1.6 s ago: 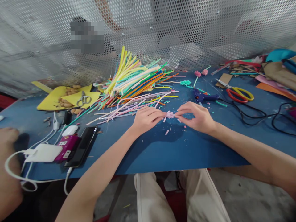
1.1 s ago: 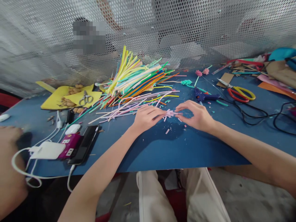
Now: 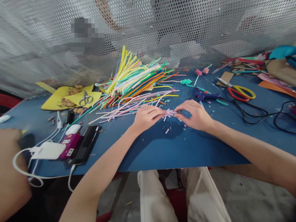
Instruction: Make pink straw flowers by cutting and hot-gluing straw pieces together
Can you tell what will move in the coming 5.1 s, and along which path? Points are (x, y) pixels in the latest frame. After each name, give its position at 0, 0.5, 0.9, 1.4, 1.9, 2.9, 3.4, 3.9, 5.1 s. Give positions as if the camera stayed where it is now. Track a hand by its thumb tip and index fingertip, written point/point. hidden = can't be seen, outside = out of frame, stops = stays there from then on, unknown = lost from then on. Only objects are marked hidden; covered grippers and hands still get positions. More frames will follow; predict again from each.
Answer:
pale pink straw flower: (170, 113) (166, 105) (174, 102) (170, 106) (169, 108) (169, 107) (168, 106) (172, 113) (172, 116)
left hand: (164, 116)/(166, 113) (161, 109)/(161, 106) (168, 107)/(168, 104) (165, 110)/(165, 108) (163, 111)/(164, 109) (163, 109)/(163, 107) (164, 109)/(163, 107) (168, 115)/(166, 114) (168, 118)/(169, 115)
right hand: (176, 115)/(176, 113) (183, 101)/(182, 99) (199, 93)/(188, 99) (191, 99)/(183, 107) (192, 97)/(182, 97) (195, 103)/(191, 105) (194, 102)/(191, 107) (192, 105)/(190, 109) (179, 117)/(179, 116)

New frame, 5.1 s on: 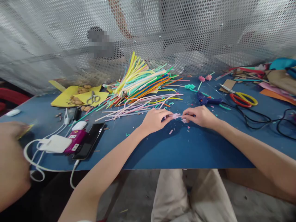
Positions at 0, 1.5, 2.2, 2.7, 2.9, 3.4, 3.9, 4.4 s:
pale pink straw flower: (176, 116) (173, 111) (171, 110) (172, 114) (172, 115) (173, 116) stops
scissors with red and yellow handles: (238, 96) (258, 76) (199, 110) (193, 118) stops
left hand: (172, 117)/(173, 115) (170, 114)/(170, 111) (166, 113)/(165, 110) (167, 116)/(168, 113) (166, 117)/(168, 113) (167, 117)/(170, 114) stops
right hand: (183, 118)/(182, 117) (244, 78)/(242, 87) (193, 121)/(197, 111) (187, 128)/(194, 118) (186, 128)/(193, 118) (187, 128)/(193, 118) stops

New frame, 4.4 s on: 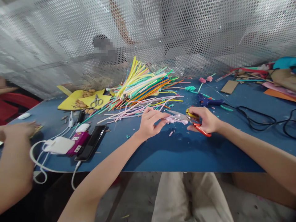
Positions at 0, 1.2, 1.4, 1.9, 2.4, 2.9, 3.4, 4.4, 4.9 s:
pale pink straw flower: (172, 120) (172, 121) (174, 119) (174, 115) (175, 114) (177, 115) (177, 116) stops
scissors with red and yellow handles: (191, 120) (192, 121) (194, 120) (206, 94) (223, 92) (227, 97) stops
right hand: (187, 129)/(196, 120) (193, 124)/(199, 121) (192, 123)/(200, 122) (202, 98)/(210, 99) (217, 91)/(218, 89) (184, 120)/(182, 116) (183, 120)/(182, 118) stops

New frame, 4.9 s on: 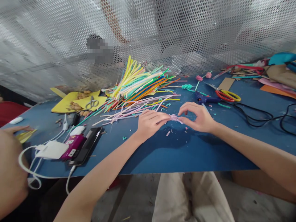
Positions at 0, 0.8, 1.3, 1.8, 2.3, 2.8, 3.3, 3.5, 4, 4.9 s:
pale pink straw flower: (174, 117) (175, 117) (174, 116) (164, 107) (167, 108) (167, 110) (169, 112) (170, 115) (172, 116) (176, 119)
left hand: (169, 119)/(170, 118) (169, 120)/(171, 119) (168, 118)/(168, 116) (161, 110)/(159, 109) (163, 112)/(161, 111) (163, 113)/(163, 112) (163, 114)/(164, 113) (165, 116)/(166, 115) (167, 117)/(167, 116) (169, 120)/(169, 120)
right hand: (180, 119)/(181, 117) (179, 119)/(180, 119) (195, 98)/(196, 100) (203, 88)/(203, 84) (194, 96)/(194, 90) (190, 105)/(191, 106) (186, 118)/(193, 118) (186, 119)/(185, 116) (181, 117)/(181, 117) (188, 113)/(186, 114)

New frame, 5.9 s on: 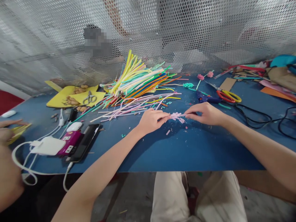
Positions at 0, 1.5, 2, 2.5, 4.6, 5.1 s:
pale pink straw flower: (176, 116) (173, 120) (173, 120) (174, 119) (172, 128) (170, 119)
left hand: (170, 117)/(170, 117) (166, 121)/(169, 121) (167, 121)/(168, 122) (170, 122)/(170, 122) (162, 129)/(169, 123) (163, 119)/(165, 117)

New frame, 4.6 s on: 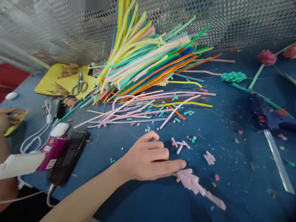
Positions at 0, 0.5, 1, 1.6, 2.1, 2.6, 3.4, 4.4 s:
pale pink straw flower: (193, 184) (193, 167) (200, 168) (201, 158) (208, 164) (200, 158) (195, 154) (197, 160)
left hand: (174, 173)/(188, 171) (179, 164)/(183, 154) (186, 174)/(185, 153) (190, 167)/(187, 147) (195, 173)/(191, 151) (187, 169)/(184, 145) (183, 161)/(183, 142) (187, 165)/(191, 144)

